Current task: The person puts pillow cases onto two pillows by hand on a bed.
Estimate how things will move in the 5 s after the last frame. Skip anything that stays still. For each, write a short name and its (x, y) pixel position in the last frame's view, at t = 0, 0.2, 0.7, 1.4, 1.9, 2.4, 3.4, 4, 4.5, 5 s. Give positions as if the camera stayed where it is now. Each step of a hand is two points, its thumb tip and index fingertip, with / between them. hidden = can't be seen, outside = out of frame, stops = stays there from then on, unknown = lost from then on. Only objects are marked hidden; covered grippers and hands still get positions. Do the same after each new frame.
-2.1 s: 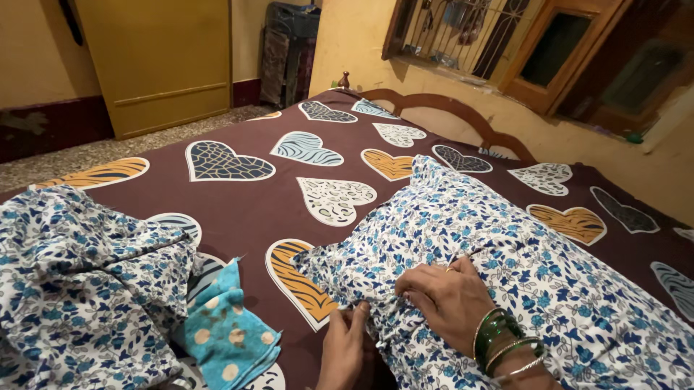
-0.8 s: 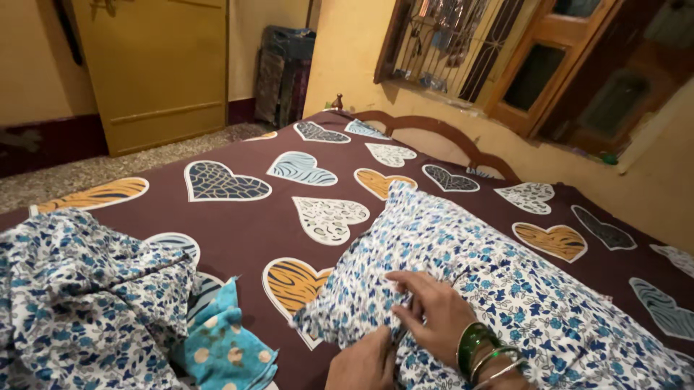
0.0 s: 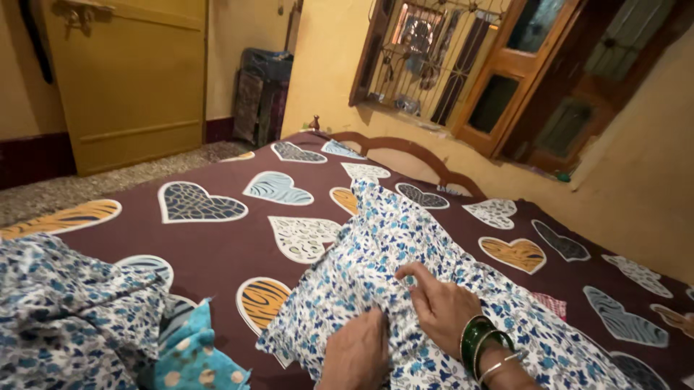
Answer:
blue and white patterned pillowcase: (423, 298) (416, 294) (396, 298) (378, 312) (353, 313) (501, 263) (407, 318) (431, 348) (424, 356) (431, 359)
left hand: (386, 324)/(378, 334) (399, 362)/(394, 359) (389, 283)/(368, 292) (363, 273)/(352, 289) (395, 301)/(385, 306) (421, 201)/(425, 216) (396, 282)/(383, 280) (432, 308)/(421, 311) (350, 252)/(340, 234) (378, 261)/(364, 246)
right hand: (416, 288)/(404, 278) (414, 251)/(425, 216) (411, 263)/(415, 248) (386, 259)/(388, 243) (402, 255)/(397, 254) (442, 103)/(452, 108) (393, 256)/(385, 246) (406, 269)/(400, 256) (428, 269)/(409, 247) (432, 248)/(419, 241)

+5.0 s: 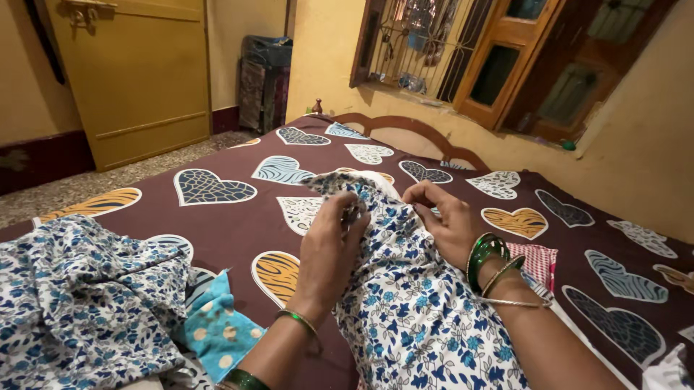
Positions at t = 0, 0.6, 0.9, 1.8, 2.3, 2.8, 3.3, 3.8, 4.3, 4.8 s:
blue and white patterned pillowcase: (418, 298) (409, 297) (393, 284) (379, 275) (369, 281) (371, 285) (391, 281) (374, 276) (369, 273) (381, 281)
left hand: (369, 218)/(356, 206) (368, 275)/(363, 271) (336, 235)/(331, 232) (343, 234)/(334, 235) (346, 224)/(341, 219) (363, 236)/(370, 214) (362, 267)/(374, 236) (348, 245)/(346, 239) (336, 238)/(328, 230) (347, 251)/(343, 251)
right hand: (417, 207)/(406, 201) (389, 212)/(398, 202) (374, 221)/(365, 208) (387, 228)/(380, 207) (368, 235)/(373, 200) (364, 240)/(378, 183) (377, 240)/(364, 203) (371, 227)/(362, 219) (388, 229)/(379, 229) (382, 226)/(380, 225)

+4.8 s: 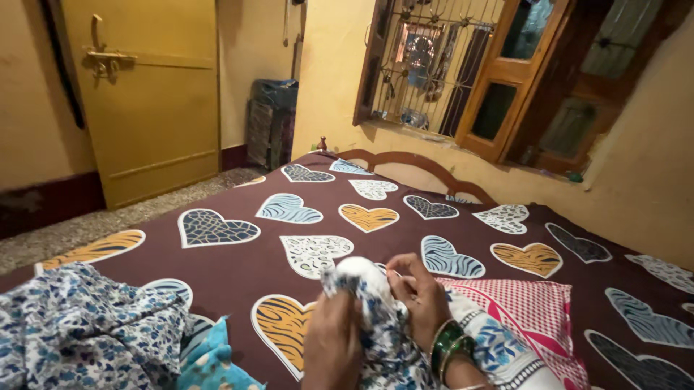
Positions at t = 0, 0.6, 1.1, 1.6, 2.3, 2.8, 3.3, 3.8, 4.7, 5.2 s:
blue and white patterned pillowcase: (390, 336) (380, 334) (406, 346) (396, 343) (385, 334) (461, 270) (404, 308) (392, 311) (370, 290) (346, 318)
left hand: (354, 303)/(350, 302) (356, 285)/(347, 261) (365, 320)/(378, 292) (349, 316)/(344, 310) (326, 271)/(311, 249) (328, 194)/(320, 170) (329, 260)/(307, 253) (318, 256)/(312, 271) (337, 281)/(326, 255) (311, 324)/(309, 310)
right hand: (390, 275)/(388, 274) (376, 284)/(370, 276) (374, 272)/(371, 275) (379, 288)/(372, 279) (397, 299)/(409, 274) (426, 172)/(438, 156) (406, 277)/(414, 257) (409, 291)/(411, 268) (344, 269)/(354, 258) (361, 336)/(360, 330)

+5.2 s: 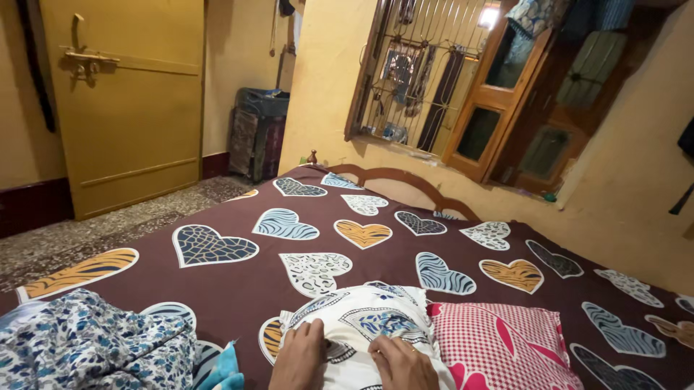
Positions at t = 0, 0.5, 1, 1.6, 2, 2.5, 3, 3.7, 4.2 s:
blue and white patterned pillowcase: (360, 338) (348, 349) (339, 358) (351, 371) (336, 388) outside outside outside (353, 383)
left hand: (325, 344)/(322, 330) (329, 376)/(325, 371) outside outside outside outside outside (360, 315)/(375, 342) outside
right hand: (376, 356)/(375, 350) (373, 388)/(365, 381) outside/(394, 371) (417, 383)/(418, 363) outside/(431, 370) outside/(422, 381) outside (437, 325)/(432, 322) outside/(408, 361)

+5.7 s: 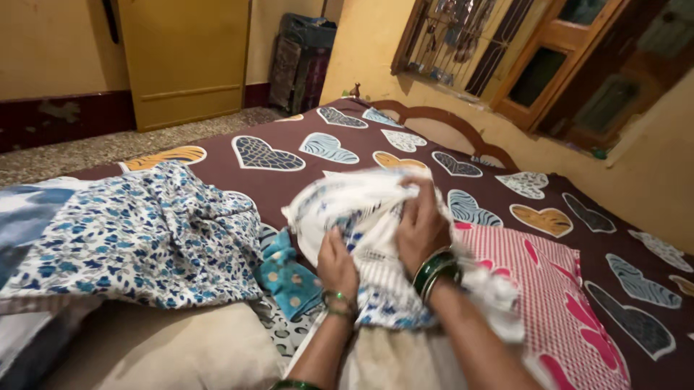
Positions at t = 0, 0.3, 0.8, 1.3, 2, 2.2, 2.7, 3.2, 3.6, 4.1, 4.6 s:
blue and white patterned pillowcase: (374, 233) (430, 161) (442, 223) (439, 232) (442, 253) (429, 249) (434, 252) (431, 248) (421, 249) (422, 244) (450, 265)
cream pillow: (396, 358) (502, 323) (503, 328) (511, 339) (530, 352) (520, 349) (521, 359) (525, 355) (511, 347) (495, 331) (419, 360)
left hand: (334, 232)/(340, 233) (403, 168)/(409, 180) (414, 258)/(410, 264) (462, 281)/(445, 259) (519, 340)/(502, 321) (505, 295)/(496, 278) (572, 335)/(539, 323) (527, 271)/(525, 258) (562, 257)/(530, 235) (504, 238)/(492, 232) (607, 330)/(595, 321)
right hand: (412, 196)/(406, 179) (484, 126)/(479, 108) (436, 251)/(441, 221) (465, 255)/(460, 218) (519, 276)/(511, 243) (531, 297)/(540, 257) (539, 284)/(565, 258) (552, 287)/(575, 258) (541, 307)/(561, 267) (517, 297)/(532, 256) (499, 327)/(503, 291)

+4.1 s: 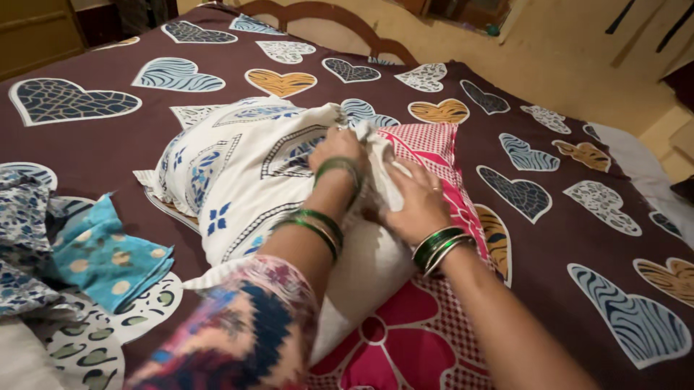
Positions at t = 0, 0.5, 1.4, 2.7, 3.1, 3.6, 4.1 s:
blue and white patterned pillowcase: (260, 179) (285, 198) (275, 165) (251, 160) (239, 157) (206, 145) (189, 139)
cream pillow: (363, 255) (261, 323) (375, 252) (342, 256) (355, 239) (336, 174) (357, 146)
left hand: (360, 145)/(350, 142) (457, 225)/(449, 217) (343, 181)/(342, 163) (305, 212)/(284, 187) (272, 231)/(268, 205) (241, 197)/(224, 160) (256, 118)/(253, 87)
right hand: (376, 212)/(387, 160) (352, 254)/(356, 210) (384, 171)/(385, 147) (349, 209)/(308, 160) (344, 338)/(263, 255) (302, 215)/(278, 109) (278, 156)/(263, 45)

